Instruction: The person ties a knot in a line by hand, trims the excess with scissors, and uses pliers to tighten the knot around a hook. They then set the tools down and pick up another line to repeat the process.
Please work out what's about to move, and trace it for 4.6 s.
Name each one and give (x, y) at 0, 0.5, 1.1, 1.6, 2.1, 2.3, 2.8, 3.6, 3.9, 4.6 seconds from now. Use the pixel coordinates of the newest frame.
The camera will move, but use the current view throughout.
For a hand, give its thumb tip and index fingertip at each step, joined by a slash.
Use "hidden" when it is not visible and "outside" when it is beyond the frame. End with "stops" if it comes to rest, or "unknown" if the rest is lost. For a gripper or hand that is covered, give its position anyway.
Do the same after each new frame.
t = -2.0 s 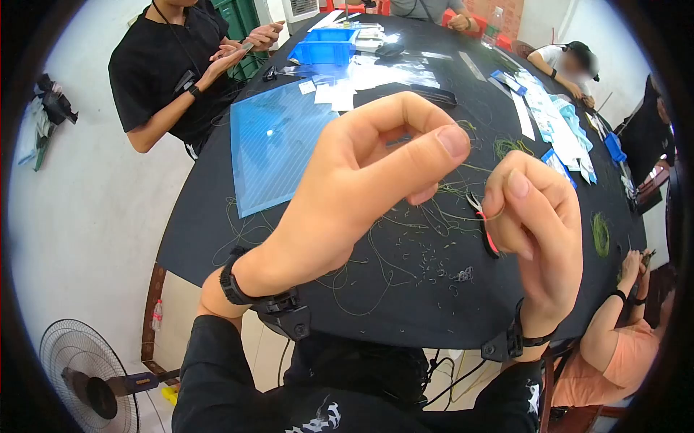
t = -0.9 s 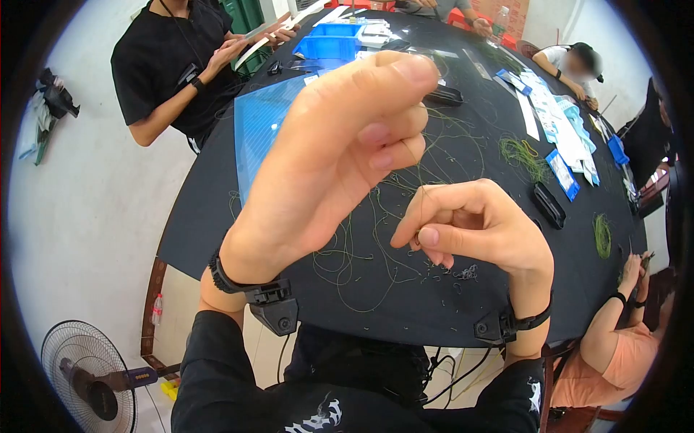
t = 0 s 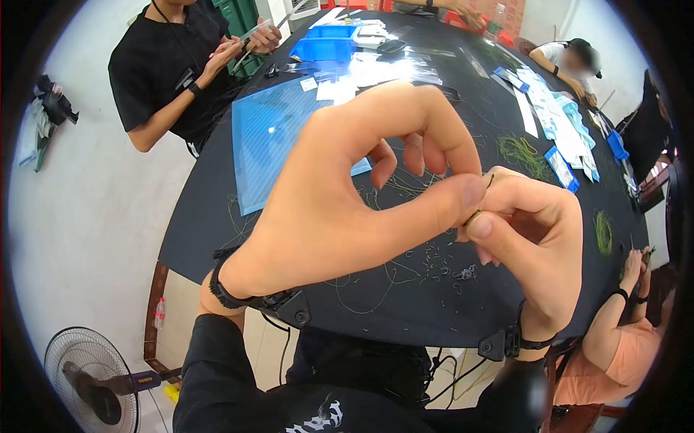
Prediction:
green fishing line with small hook: (484, 195) (491, 197) (491, 202) (494, 194) (497, 173) (500, 172) (500, 174) (499, 182) (499, 185) (494, 183)
left hand: (469, 200)/(453, 179) (474, 210)/(461, 194) (465, 209)/(459, 198) (469, 199)/(460, 188) (462, 180)/(467, 165) (461, 179)/(472, 161) (468, 187)/(476, 165) (463, 189)/(461, 176) (458, 191)/(461, 179) unknown
right hand: (473, 217)/(466, 220) (479, 215)/(476, 215) (478, 215)/(477, 222) (494, 202)/(486, 210) (502, 177)/(479, 173) (505, 173)/(482, 167) (505, 172)/(486, 174) (518, 171)/(502, 171) (518, 189)/(516, 182) (508, 190)/(506, 185)

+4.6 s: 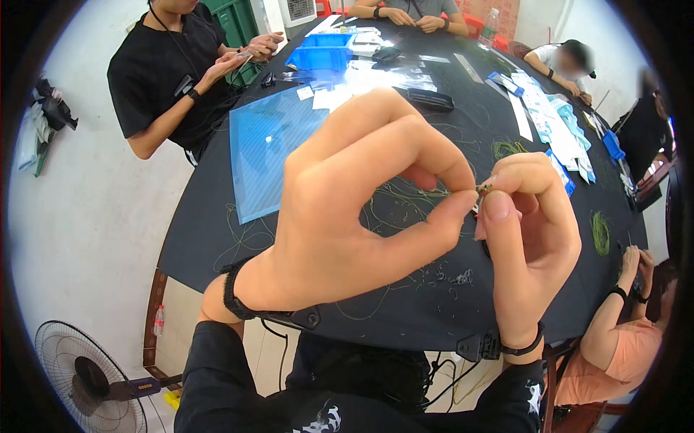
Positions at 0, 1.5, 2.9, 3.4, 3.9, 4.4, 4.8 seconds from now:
green fishing line with small hook: (481, 189) (435, 134) (484, 216) (482, 216) (483, 213) (479, 212) (476, 203)
black scissors: hidden (530, 202) (519, 198) (516, 199) (515, 198) (523, 189) (548, 172)
right hand: (495, 196)/(493, 191) (528, 212)/(537, 207) (460, 200)/(517, 161) (475, 189)/(520, 154) (457, 197)/(513, 162) (460, 191)/(514, 160) (463, 182)/(528, 128)

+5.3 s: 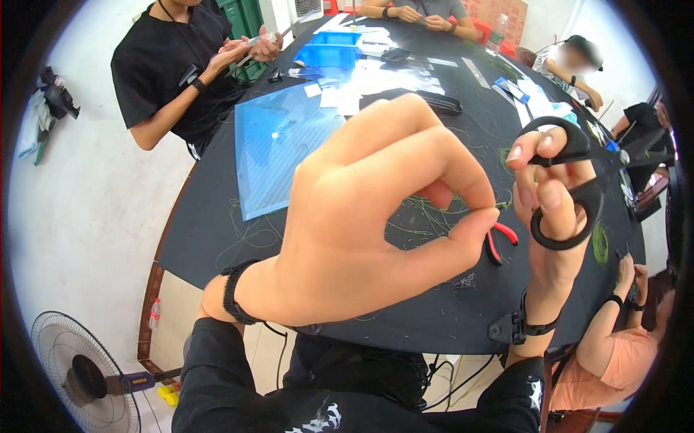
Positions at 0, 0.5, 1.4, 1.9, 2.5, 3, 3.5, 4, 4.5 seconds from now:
green fishing line with small hook: (501, 206) (505, 204) (493, 191) (488, 185) (486, 189) (493, 209) (488, 204) stops
black scissors: (599, 169) (597, 194) (587, 179) (572, 178) (574, 185) (588, 172) (575, 231) (568, 236) (568, 241)
left hand: (454, 212)/(466, 199) (469, 208)/(472, 194) (460, 196)/(458, 189) (457, 194)/(457, 185) (454, 196)/(452, 188) (465, 224)/(452, 215) (463, 217)/(451, 211) stops
right hand: (539, 187)/(542, 134) (516, 207)/(532, 155) (507, 191)/(522, 150) (486, 190)/(509, 156) (492, 196)/(511, 160) (519, 158)/(536, 140) (492, 212)/(532, 182) (485, 209)/(523, 188) (490, 212)/(528, 191)

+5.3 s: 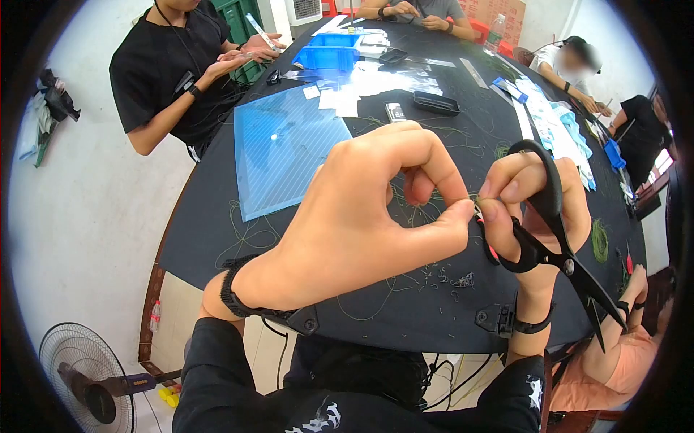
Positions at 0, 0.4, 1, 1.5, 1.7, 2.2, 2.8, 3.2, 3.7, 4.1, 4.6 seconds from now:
green fishing line with small hook: (476, 199) (476, 198) (475, 196) (476, 199) (476, 197) (477, 193) (497, 229) stops
black scissors: (558, 246) (557, 251) (557, 249) (557, 244) (558, 241) (564, 230) (523, 201) (525, 204) (516, 204) stops
left hand: (450, 213)/(440, 207) (450, 211)/(438, 203) (450, 210)/(441, 202) (447, 212)/(439, 203) (448, 209)/(440, 200) (448, 199)/(441, 193) (476, 242)/(455, 236) (480, 248)/(456, 237) (481, 249)/(461, 235) (473, 250)/(456, 235) (463, 247)/(447, 233)
right hand: (474, 200)/(509, 185) (473, 204)/(516, 189) (471, 201)/(514, 182) (473, 200)/(508, 183) (481, 203)/(511, 183) (486, 200)/(520, 174) (477, 170)/(519, 161) (486, 164)/(522, 163) (479, 162)/(514, 166) (479, 161)/(513, 168) (482, 157)/(513, 166)

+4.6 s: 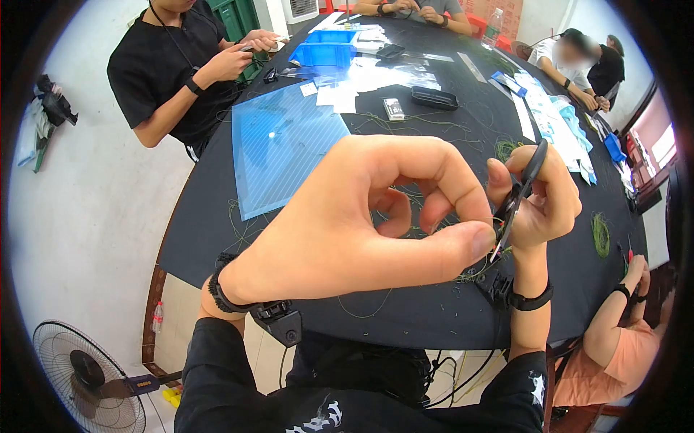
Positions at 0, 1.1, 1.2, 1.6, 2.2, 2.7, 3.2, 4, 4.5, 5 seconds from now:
green fishing line with small hook: (498, 227) (493, 223) (493, 223) (489, 223) (483, 212) (485, 210) (489, 214) (491, 219) (483, 211) (482, 210)
black scissors: (514, 200) (515, 200) (507, 202) (508, 199) (516, 193) (523, 189) (505, 194) (511, 196) (570, 179) (565, 192)
left hand: (462, 248)/(446, 233) (470, 238)/(445, 229) (466, 240)/(446, 228) (459, 236)/(446, 226) (441, 236)/(440, 208) (456, 229)/(447, 208) (451, 233)/(450, 208) (448, 239)/(450, 218) (455, 231)/(445, 214) (457, 228)/(451, 213)
right hand: (481, 155)/(512, 165) (458, 180)/(512, 156) (459, 177)/(511, 158) (465, 172)/(513, 168) unknown

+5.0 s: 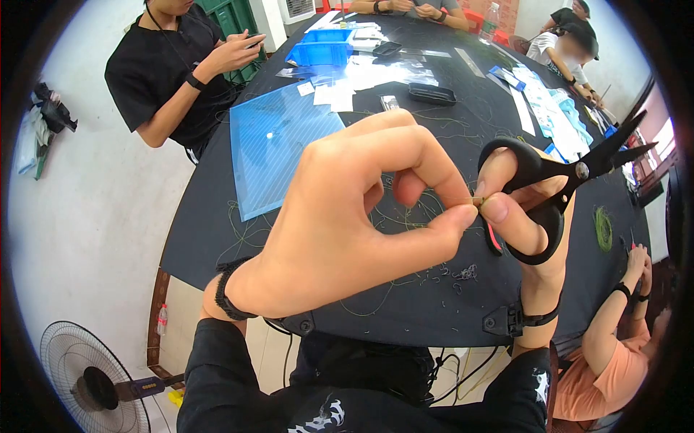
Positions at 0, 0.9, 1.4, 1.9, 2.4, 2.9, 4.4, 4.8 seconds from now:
green fishing line with small hook: (477, 201) (486, 219) (492, 227) (492, 233) (490, 233) (488, 229) (484, 225) (491, 244)
black scissors: (566, 179) (517, 185) (511, 202) (504, 207) (506, 208) (506, 205) (510, 203) (549, 140)
left hand: (450, 221)/(443, 204) (466, 243)/(438, 225) (468, 251)/(434, 237) (464, 255)/(444, 241) (464, 252)/(445, 242) (465, 246)/(449, 235) (482, 242)/(440, 236) (459, 248)/(439, 229)
right hand: (478, 204)/(477, 192) (471, 174)/(495, 161) (448, 183)/(490, 167) (450, 177)/(493, 165) (453, 169)/(499, 164) (458, 163)/(502, 162) (451, 173)/(500, 163) (486, 134)/(513, 144)

